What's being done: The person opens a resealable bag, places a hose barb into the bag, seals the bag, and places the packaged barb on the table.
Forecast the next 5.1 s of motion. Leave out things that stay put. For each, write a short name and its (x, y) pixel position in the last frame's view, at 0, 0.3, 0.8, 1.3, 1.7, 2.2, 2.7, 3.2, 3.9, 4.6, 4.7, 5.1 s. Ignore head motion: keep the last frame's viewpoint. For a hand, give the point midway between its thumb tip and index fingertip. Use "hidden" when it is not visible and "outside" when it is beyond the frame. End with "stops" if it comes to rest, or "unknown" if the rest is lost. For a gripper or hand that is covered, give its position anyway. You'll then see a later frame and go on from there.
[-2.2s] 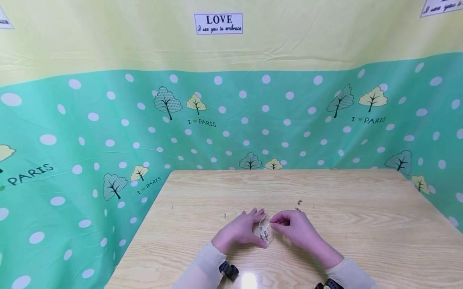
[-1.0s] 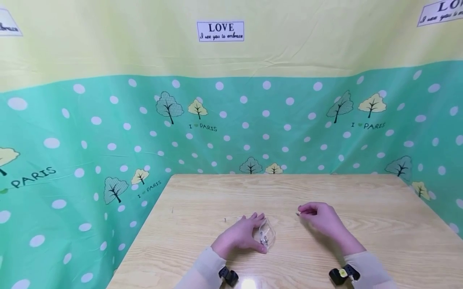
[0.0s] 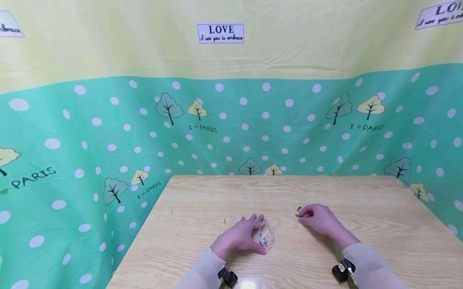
small dark screw: (299, 217) (299, 216) (299, 218) (296, 218) (294, 219) (284, 222) (277, 225) (273, 225) (270, 227) hidden hidden hidden
right hand: (298, 221) (299, 221) (300, 222) (296, 221) (294, 221) (283, 225) (276, 228) (272, 229) stops

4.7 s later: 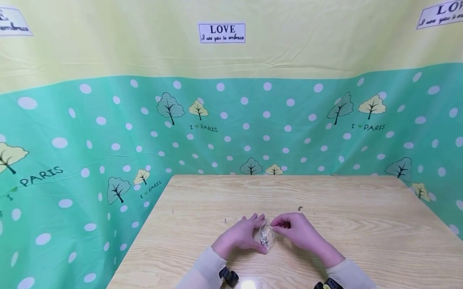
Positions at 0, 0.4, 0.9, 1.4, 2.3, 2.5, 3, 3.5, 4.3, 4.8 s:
right hand: (270, 230) (271, 229) (275, 228) (289, 224) (300, 218) stops

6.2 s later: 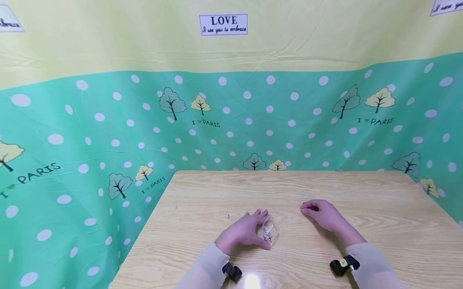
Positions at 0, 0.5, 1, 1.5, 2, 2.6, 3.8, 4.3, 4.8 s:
small dark screw: (301, 209) (294, 211) (285, 216) (277, 220) (273, 223) (273, 223) hidden hidden hidden
right hand: (301, 211) (294, 215) (285, 220) (276, 222) (274, 225) (273, 226) (304, 209) stops

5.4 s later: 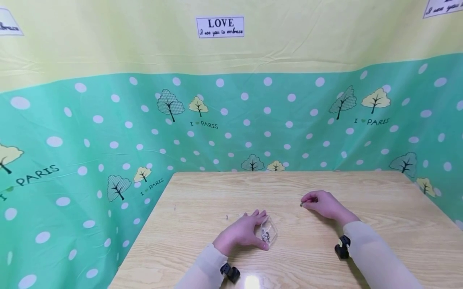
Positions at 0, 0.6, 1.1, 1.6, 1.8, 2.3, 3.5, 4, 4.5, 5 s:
small dark screw: (303, 203) (303, 203) (303, 203) (304, 203) (304, 203) (303, 203) (275, 223) hidden hidden hidden
right hand: (302, 206) (302, 206) (303, 207) (303, 207) (304, 207) (302, 207) (274, 226) (271, 225) (273, 223) (278, 220)

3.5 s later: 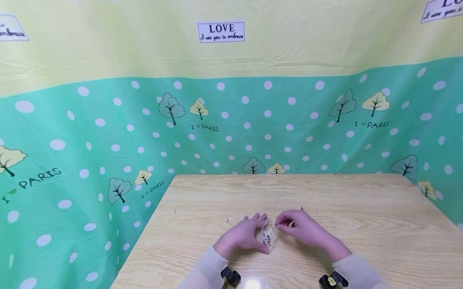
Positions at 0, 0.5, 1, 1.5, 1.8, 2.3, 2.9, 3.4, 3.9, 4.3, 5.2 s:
right hand: (275, 229) (272, 227) (274, 226) (278, 223) (288, 215) (306, 208) (309, 210) (308, 211) stops

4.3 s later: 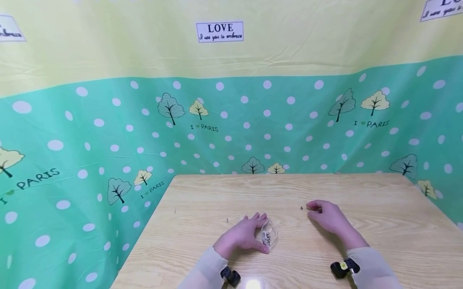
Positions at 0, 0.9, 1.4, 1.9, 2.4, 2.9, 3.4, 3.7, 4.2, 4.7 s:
small dark screw: (302, 208) (302, 208) (302, 208) (301, 209) (301, 211) (302, 212) (302, 212) (299, 212) (284, 217) (275, 221)
right hand: (307, 211) (304, 211) (299, 209) (300, 212) (301, 214) (302, 215) (302, 216) (299, 216) (283, 221) (274, 224)

